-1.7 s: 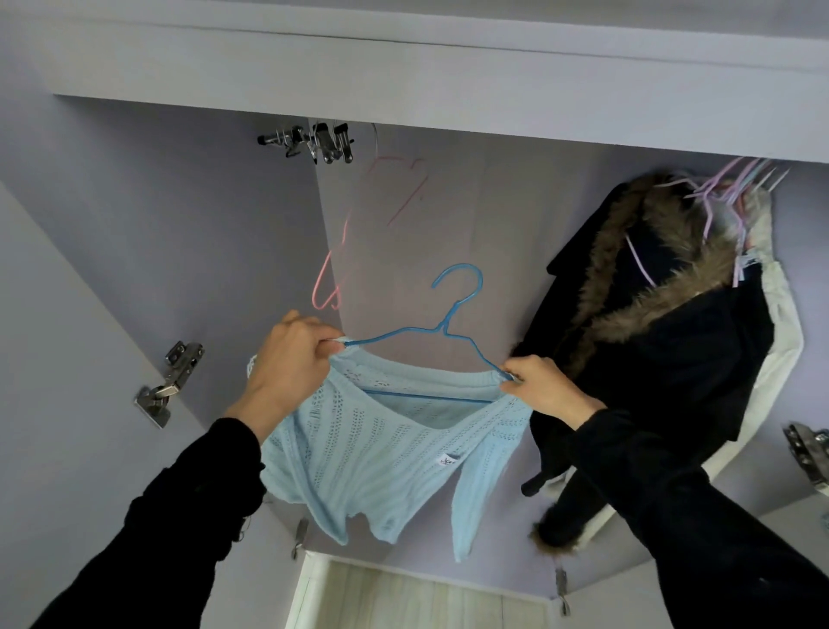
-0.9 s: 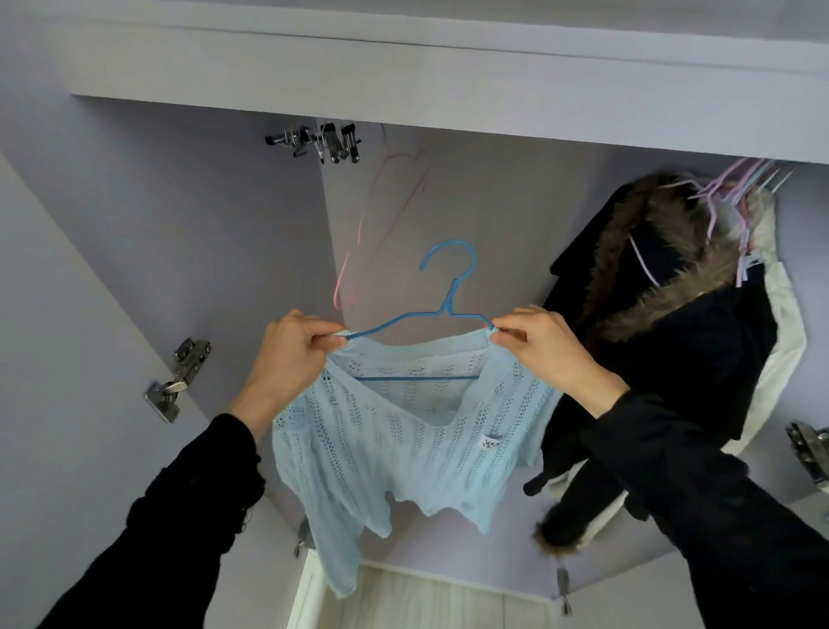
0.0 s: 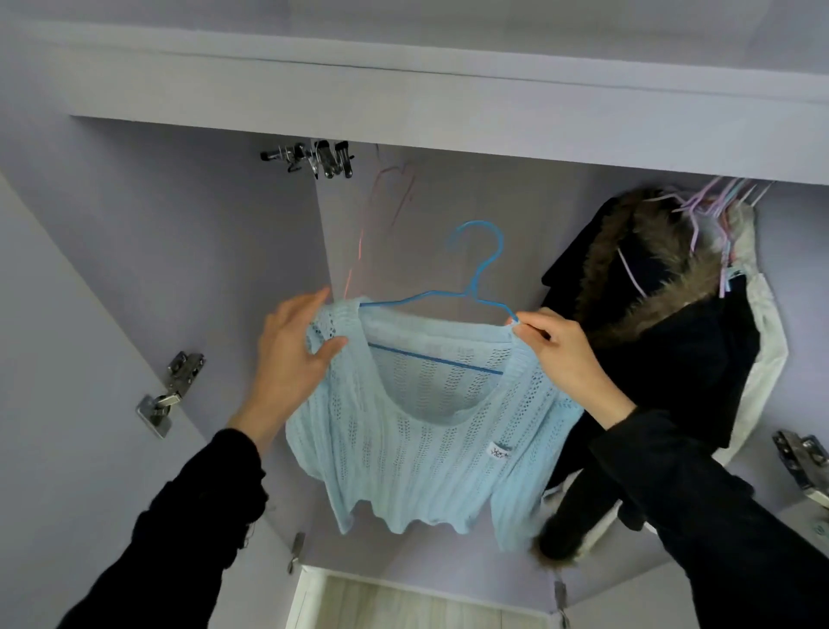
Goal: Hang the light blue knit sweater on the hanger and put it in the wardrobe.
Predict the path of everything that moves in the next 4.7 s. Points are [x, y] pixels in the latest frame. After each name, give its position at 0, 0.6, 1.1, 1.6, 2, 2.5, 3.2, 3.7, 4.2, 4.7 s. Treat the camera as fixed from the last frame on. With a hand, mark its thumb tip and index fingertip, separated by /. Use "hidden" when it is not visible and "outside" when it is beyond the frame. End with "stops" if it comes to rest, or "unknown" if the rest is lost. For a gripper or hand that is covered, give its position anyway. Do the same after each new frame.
light blue knit sweater: [427, 447] [436, 428] [440, 448] [445, 444] [474, 480] [577, 428] [602, 347] [609, 333] [607, 349] [629, 361]
blue hanger: [456, 318] [502, 336] [472, 328] [470, 327] [513, 373] [613, 295] [680, 228] [701, 223] [702, 242] [720, 244]
left hand: [339, 338]/[325, 288] [288, 295]/[305, 293] [360, 332]/[365, 320] [357, 330]/[361, 329] [401, 380]/[409, 360] [515, 279]/[578, 213] [506, 227]/[600, 137] [506, 225]/[598, 138] [507, 224]/[591, 138] [517, 239]/[581, 145]
right hand: [515, 327]/[502, 320] [553, 342]/[540, 337] [525, 336]/[514, 329] [564, 361]/[555, 347] [615, 400]/[613, 399] [686, 343]/[683, 348] [695, 277]/[701, 265] [705, 264]/[706, 262] [691, 288]/[700, 287] [714, 298]/[720, 297]

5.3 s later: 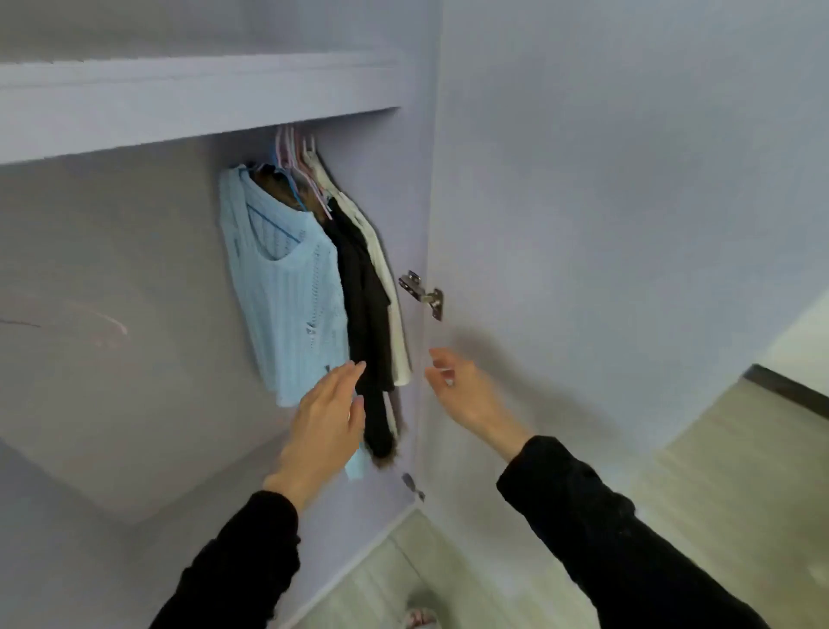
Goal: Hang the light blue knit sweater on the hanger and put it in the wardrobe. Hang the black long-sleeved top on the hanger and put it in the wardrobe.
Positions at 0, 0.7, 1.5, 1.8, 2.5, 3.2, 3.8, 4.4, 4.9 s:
black long-sleeved top: hidden outside outside outside outside outside outside [348, 536] [214, 507]
left hand: [359, 391]/[360, 361] outside outside outside outside outside [530, 462]/[528, 466] [200, 458]/[197, 454] [53, 506]/[58, 496]
right hand: [428, 366]/[426, 350] outside outside outside unknown

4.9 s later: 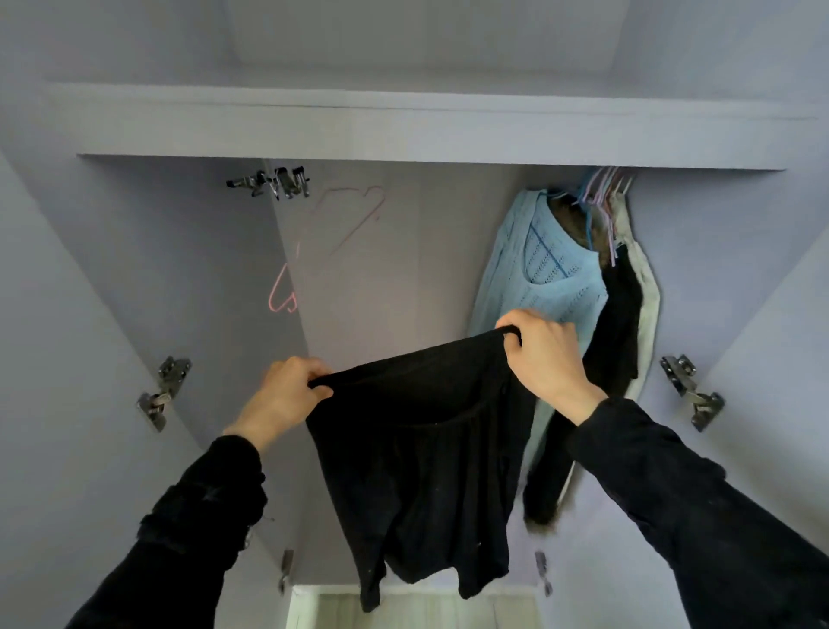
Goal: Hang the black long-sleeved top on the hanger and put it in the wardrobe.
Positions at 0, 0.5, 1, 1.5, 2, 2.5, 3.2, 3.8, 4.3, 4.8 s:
black long-sleeved top: [421, 460] [389, 380] [418, 366] [408, 378] [379, 355] [344, 369] [196, 374] [252, 353] [324, 382] [335, 390]
pink hanger: [324, 240] [324, 240] [324, 240] [324, 240] [324, 240] [324, 240] [312, 226] [353, 259] [428, 343] [418, 341]
left hand: [328, 386]/[331, 381] [370, 356]/[371, 342] [406, 370]/[402, 365] [330, 322]/[329, 324] [275, 320]/[274, 328] [253, 316]/[250, 317] [219, 293]/[221, 302] [248, 286]/[252, 295] [312, 310]/[308, 316] [313, 315]/[314, 317]
right hand: [512, 328]/[496, 326] [420, 298]/[405, 298] [425, 260]/[412, 255] [480, 292]/[471, 292] [487, 306]/[479, 305] [406, 315]/[405, 325] [290, 217]/[294, 228] [359, 251]/[350, 228] [425, 296]/[425, 319] [456, 335]/[457, 341]

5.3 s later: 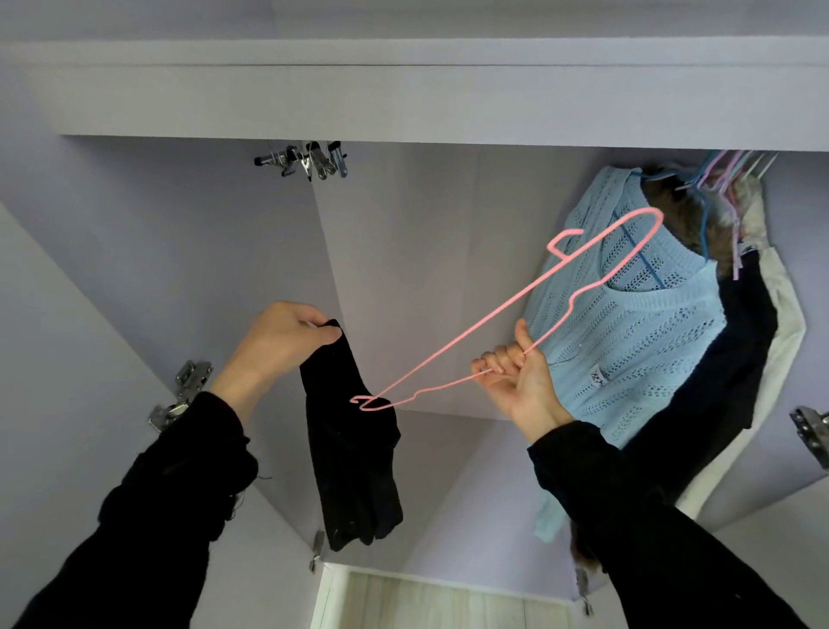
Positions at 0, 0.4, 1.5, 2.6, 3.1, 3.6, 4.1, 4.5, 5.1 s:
black long-sleeved top: [352, 447] [362, 447] [372, 418] [388, 466] [397, 438] [396, 450] [459, 437] [471, 440] [491, 452]
pink hanger: [516, 331] [428, 328] [419, 342] [430, 340] [390, 331] [429, 335] [474, 334] [512, 332] [525, 350]
left hand: [340, 329]/[340, 336] [333, 308]/[336, 318] [288, 294]/[290, 302] [348, 325]/[357, 321] [300, 333]/[314, 337] [344, 332]/[358, 326] [332, 350]/[336, 346] [329, 348]/[339, 347] [415, 353]/[428, 325]
right hand: [515, 320]/[523, 367] [477, 319]/[479, 348] [456, 305]/[470, 336] [515, 376]/[506, 347] [509, 332]/[495, 326] [488, 336]/[483, 325] [531, 320]/[529, 338] [575, 326]/[571, 341] [573, 352]/[567, 367]

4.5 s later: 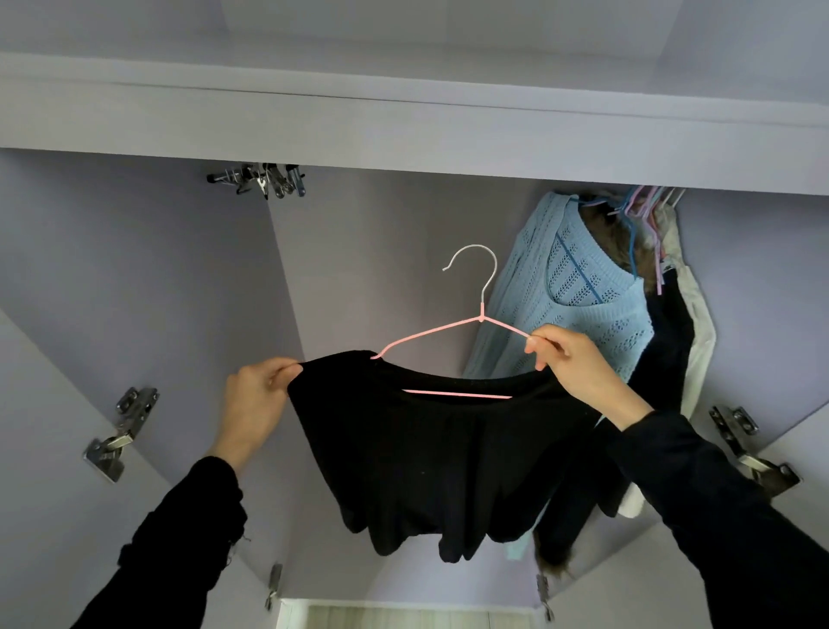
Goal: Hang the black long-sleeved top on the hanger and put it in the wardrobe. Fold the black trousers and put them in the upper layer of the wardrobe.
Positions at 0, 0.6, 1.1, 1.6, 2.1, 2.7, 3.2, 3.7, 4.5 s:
black long-sleeved top: [434, 454] [453, 465] [529, 390] [566, 343] [560, 339] [585, 353] [600, 413] hidden hidden
pink hanger: [470, 348] [483, 365] [556, 270] [607, 236] [625, 236] [645, 234] [669, 271] hidden hidden
left hand: [289, 369]/[299, 367] [377, 370]/[389, 342] [447, 242]/[518, 170] [442, 229]/[526, 143] [448, 223]/[530, 139] [466, 270]/[516, 185] [651, 566]/[676, 510] unknown
right hand: [527, 340]/[524, 354] [526, 365]/[521, 379] [560, 299]/[541, 286] [593, 268]/[578, 270] [621, 256]/[604, 252] [618, 281]/[634, 255] [772, 610]/[760, 569] unknown

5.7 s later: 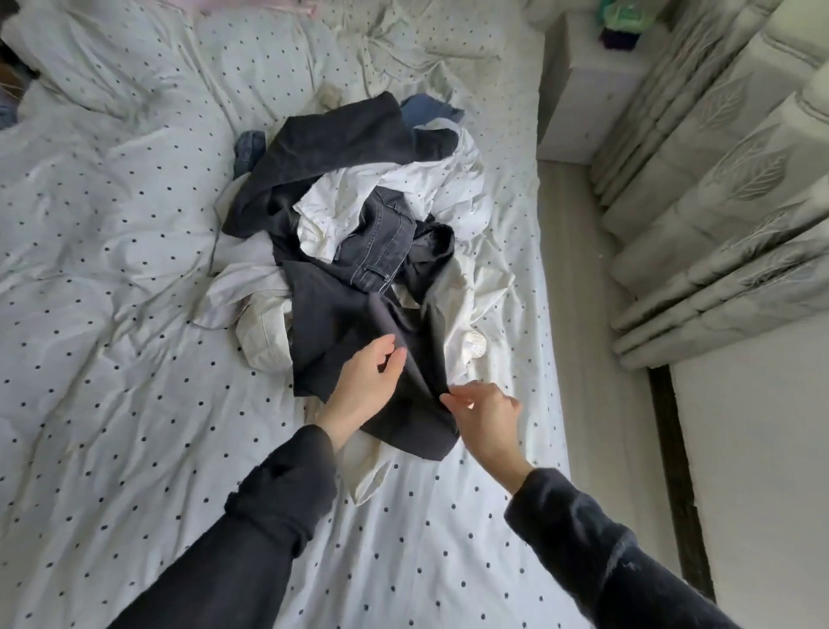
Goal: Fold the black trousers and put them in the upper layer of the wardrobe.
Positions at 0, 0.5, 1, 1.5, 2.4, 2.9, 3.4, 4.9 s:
black trousers: [402, 363] [401, 405] [368, 448] [390, 497] [388, 514] [426, 482] [534, 491] hidden
left hand: [403, 349]/[393, 332] [394, 445]/[391, 455] [347, 567]/[316, 595] [408, 434]/[363, 403] [335, 493]/[347, 442] [401, 432]/[427, 388] [548, 266]/[550, 245] unknown
right hand: [450, 391]/[450, 411] [448, 469]/[437, 466] [393, 389]/[395, 396] [401, 530]/[449, 558] [440, 503]/[468, 479] [552, 459]/[529, 434] outside/[768, 338] unknown

